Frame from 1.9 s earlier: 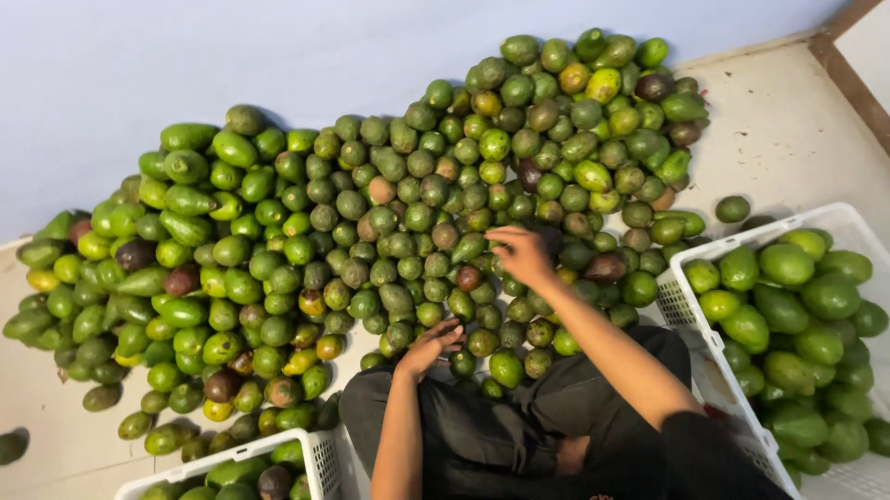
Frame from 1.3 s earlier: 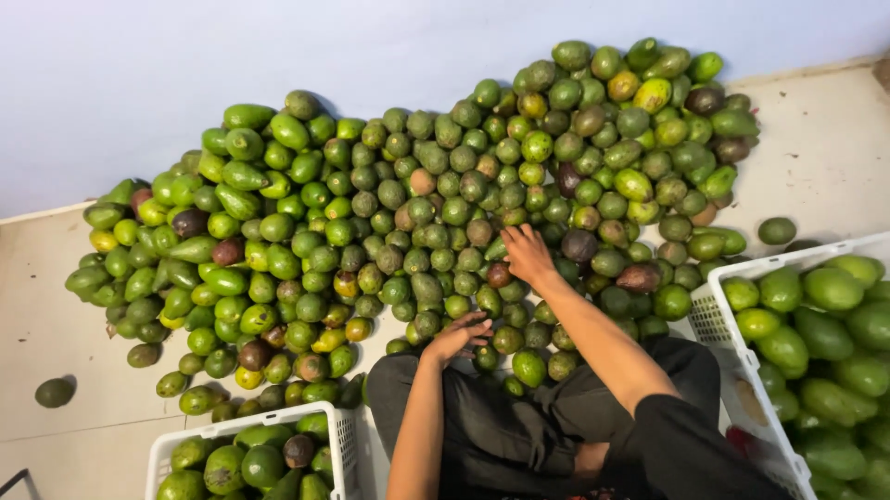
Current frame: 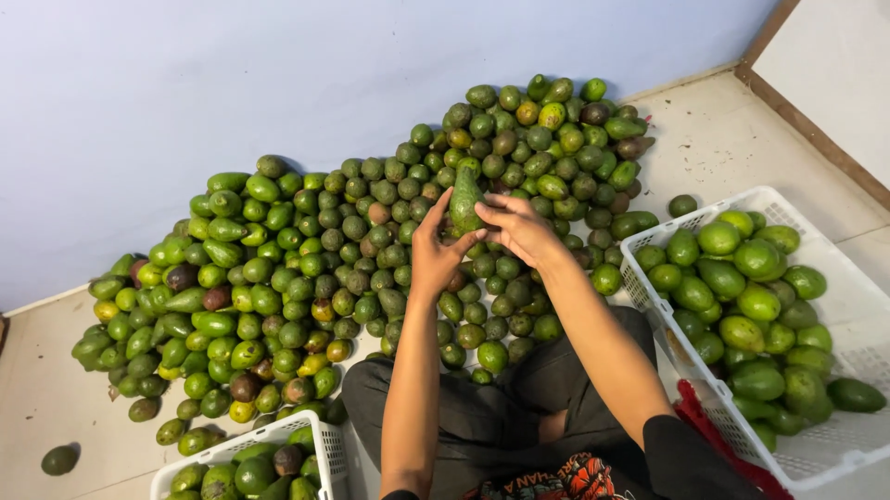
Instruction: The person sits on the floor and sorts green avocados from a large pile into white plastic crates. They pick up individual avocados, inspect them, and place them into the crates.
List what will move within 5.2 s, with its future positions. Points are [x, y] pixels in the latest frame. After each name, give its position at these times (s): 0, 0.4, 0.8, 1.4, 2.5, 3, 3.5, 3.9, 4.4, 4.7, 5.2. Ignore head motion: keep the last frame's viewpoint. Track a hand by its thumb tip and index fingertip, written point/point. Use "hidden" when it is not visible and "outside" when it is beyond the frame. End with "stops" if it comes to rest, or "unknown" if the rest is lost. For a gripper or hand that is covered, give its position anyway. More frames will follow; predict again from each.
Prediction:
left hand: [483, 232]/[449, 188] [485, 238]/[449, 193] [483, 230]/[446, 190] [477, 243]/[471, 222] [466, 229]/[462, 185] [489, 232]/[455, 182] [489, 228]/[460, 190] [505, 240]/[460, 177] [486, 231]/[467, 179] [486, 229]/[460, 180] [488, 228]/[454, 183]
right hand: [471, 203]/[469, 201] [470, 205]/[466, 203] [475, 203]/[467, 199] [472, 235]/[476, 193] [488, 200]/[477, 196] [485, 216]/[488, 178] [472, 210]/[479, 182] [496, 209]/[483, 194] [471, 231]/[481, 191] [471, 232]/[479, 190] [485, 220]/[484, 189]

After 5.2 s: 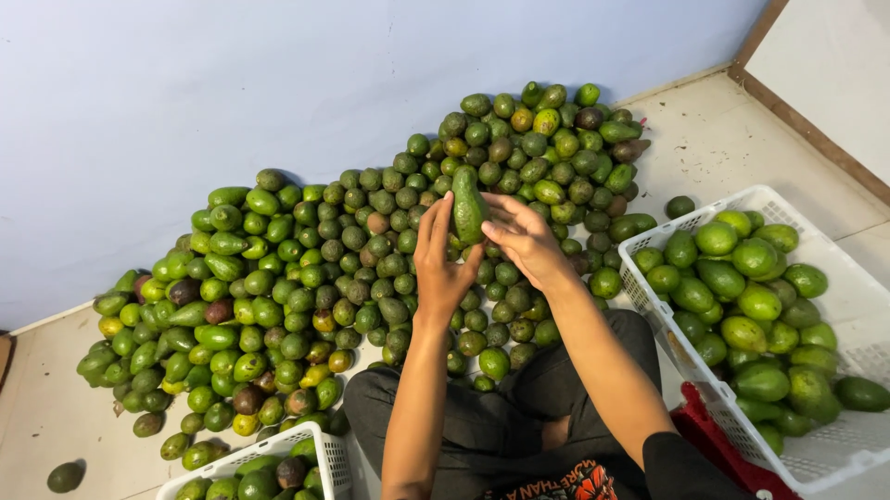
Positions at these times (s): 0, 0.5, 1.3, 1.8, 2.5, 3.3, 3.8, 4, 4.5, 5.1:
dark green pear-shaped avocado: [469, 206] [479, 203] [443, 264] [271, 459] hidden hidden [296, 452] stops
bright green oval avocado: [263, 201] [263, 201] [263, 201] [263, 201] [263, 201] [263, 196] [356, 204] [417, 227] [463, 247] [427, 224]
left hand: [482, 234]/[446, 191] [479, 237]/[444, 190] [461, 282]/[429, 242] [294, 453]/[251, 442] [290, 395]/[257, 411] [287, 220]/[249, 199] [391, 239]/[348, 207] [451, 260]/[412, 214] [455, 271]/[442, 239] [450, 238]/[411, 183]
right hand: [478, 227]/[477, 196] [480, 222]/[485, 188] [442, 278]/[445, 249] [478, 279]/[477, 264] [496, 285]/[493, 273] [521, 256]/[522, 249] [479, 248]/[479, 234] [453, 250]/[457, 227] [457, 262]/[473, 211] [463, 246]/[467, 199]

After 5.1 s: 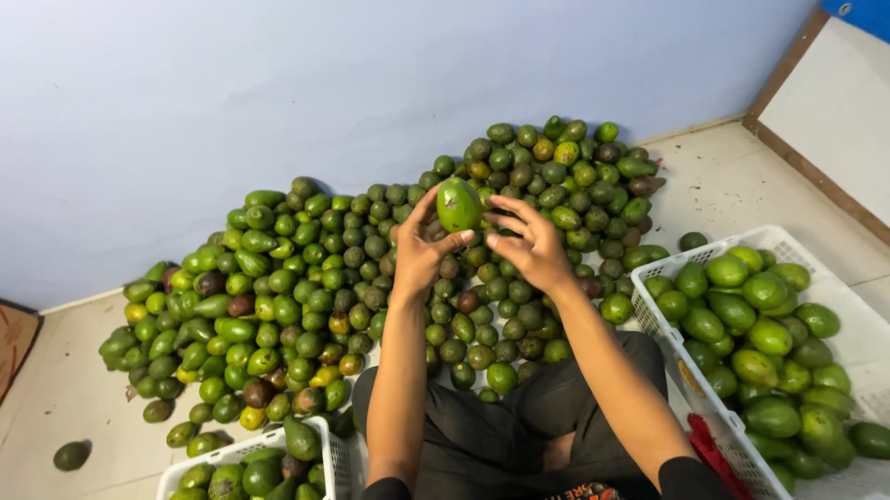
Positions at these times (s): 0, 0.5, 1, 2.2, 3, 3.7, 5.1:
bright green oval avocado: [459, 207] [462, 210] [487, 209] [494, 234] [477, 228] [488, 217] [501, 219]
left hand: [474, 234]/[442, 182] [475, 230]/[438, 195] [483, 230]/[458, 206] [471, 257]/[482, 228] [474, 257]/[463, 215] [502, 238]/[464, 213] [506, 257]/[469, 198]
right hand: [486, 241]/[492, 200] [468, 225]/[472, 200] [497, 228]/[501, 196] [479, 264]/[502, 213] [484, 252]/[502, 219] [472, 248]/[493, 210] [506, 238]/[503, 209]

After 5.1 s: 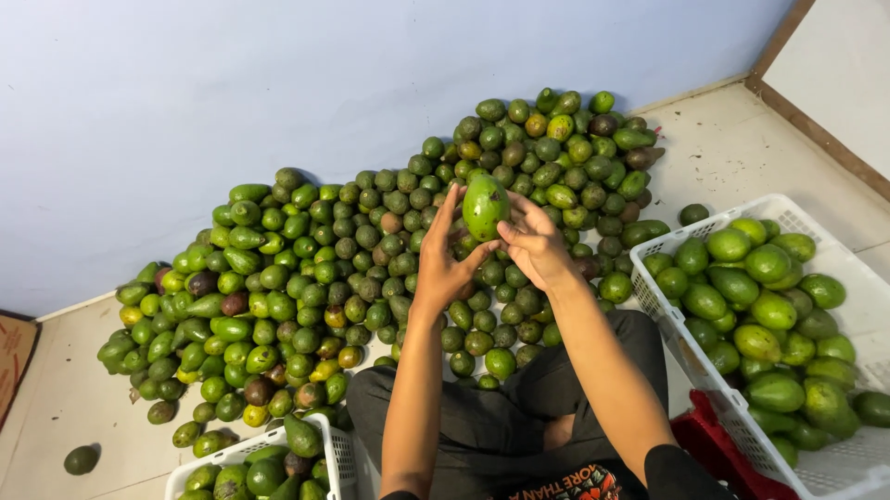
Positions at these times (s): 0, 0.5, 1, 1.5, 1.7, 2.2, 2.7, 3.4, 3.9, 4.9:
bright green oval avocado: [485, 207] [480, 209] [479, 216] [637, 264] [729, 288] [783, 301] [774, 309] hidden hidden [795, 369]
glossy green pear-shaped avocado: [296, 225] [296, 225] [296, 225] [296, 225] [296, 225] [296, 225] [296, 225] [296, 225] [300, 222] [438, 223]
left hand: [495, 243]/[454, 183] [496, 239]/[456, 191] [496, 247]/[457, 199] [456, 316]/[430, 281] [415, 330]/[397, 313] [417, 329]/[403, 316] [419, 329]/[405, 316] [400, 313]/[387, 303] [318, 237]/[294, 224] [433, 234]/[436, 210]
right hand: [495, 223]/[491, 192] [493, 224]/[495, 194] [490, 231]/[496, 202] [647, 278]/[657, 254] [724, 298]/[761, 279] [788, 312]/[811, 295] [789, 304]/[825, 284] [745, 279]/[754, 258] [702, 275]/[711, 263] [479, 238]/[480, 212]

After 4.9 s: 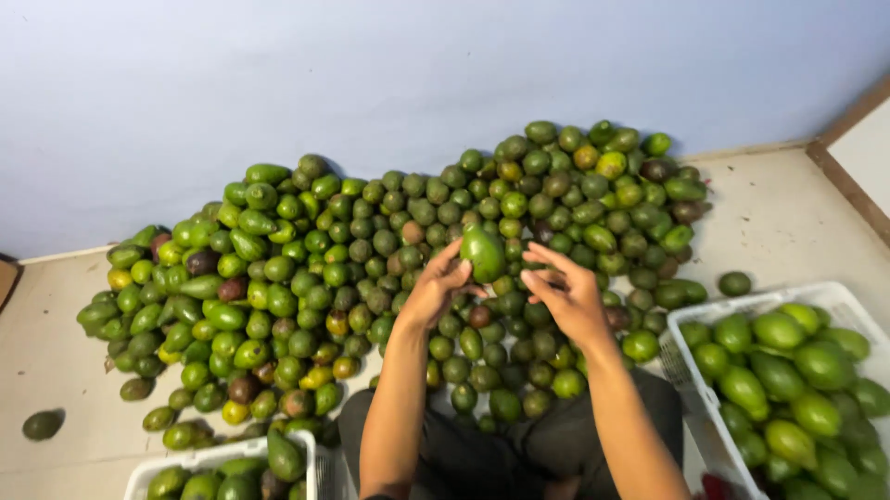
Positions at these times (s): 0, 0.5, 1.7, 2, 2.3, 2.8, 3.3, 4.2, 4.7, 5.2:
glossy green pear-shaped avocado: [483, 253] [520, 286] [531, 303] [529, 298] [529, 300] [529, 285] [530, 284] [531, 274] [538, 272] [532, 264]
left hand: [471, 259]/[476, 232] [510, 297]/[511, 241] [528, 326]/[513, 242] [524, 331]/[509, 246] [526, 333]/[508, 249] [531, 311]/[500, 247] [515, 310]/[509, 253] [499, 275]/[504, 245] [499, 271]/[506, 243] [512, 264]/[510, 242]
right hand: [524, 276]/[528, 246] [547, 284]/[543, 259] [530, 325]/[558, 253] [543, 307]/[542, 258] [539, 306]/[539, 263] [521, 305]/[549, 259] [540, 297]/[524, 260] [537, 300]/[581, 250] [516, 294]/[543, 251] [539, 267]/[542, 246]

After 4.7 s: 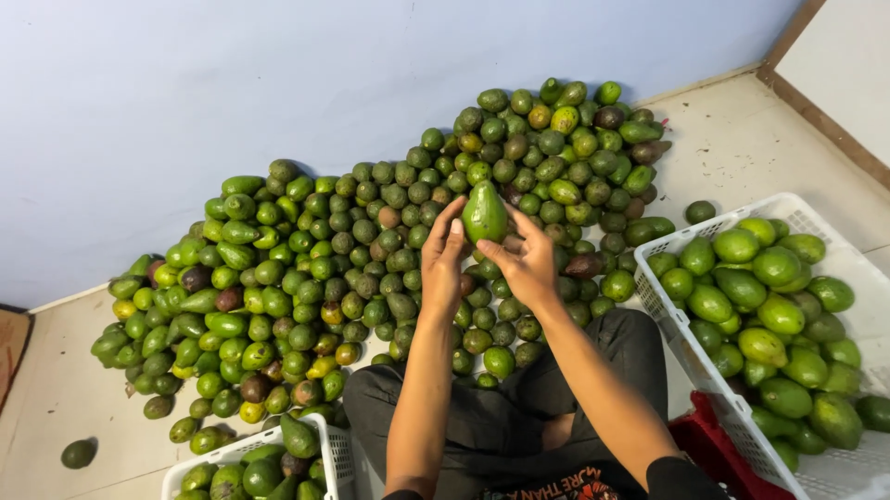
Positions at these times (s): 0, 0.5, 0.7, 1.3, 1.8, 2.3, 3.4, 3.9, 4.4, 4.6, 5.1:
glossy green pear-shaped avocado: [484, 214] [483, 211] [486, 209] [485, 217] [475, 222] [468, 229] outside hidden hidden hidden hidden
left hand: [455, 223]/[459, 197] [468, 216]/[466, 199] [489, 227]/[470, 201] [501, 242]/[468, 207] [489, 249]/[456, 212] [484, 253]/[452, 217] outside outside [323, 284]/[309, 273] [329, 261]/[307, 237] [307, 237]/[286, 221]
right hand: [474, 241]/[495, 200] [494, 215]/[497, 198] [503, 213]/[504, 203] [501, 218]/[498, 207] [492, 225]/[489, 214] [483, 231]/[491, 219] [479, 297]/[479, 283] [495, 286]/[497, 274] [505, 266]/[508, 257] [512, 252]/[515, 242] [520, 265]/[520, 256]

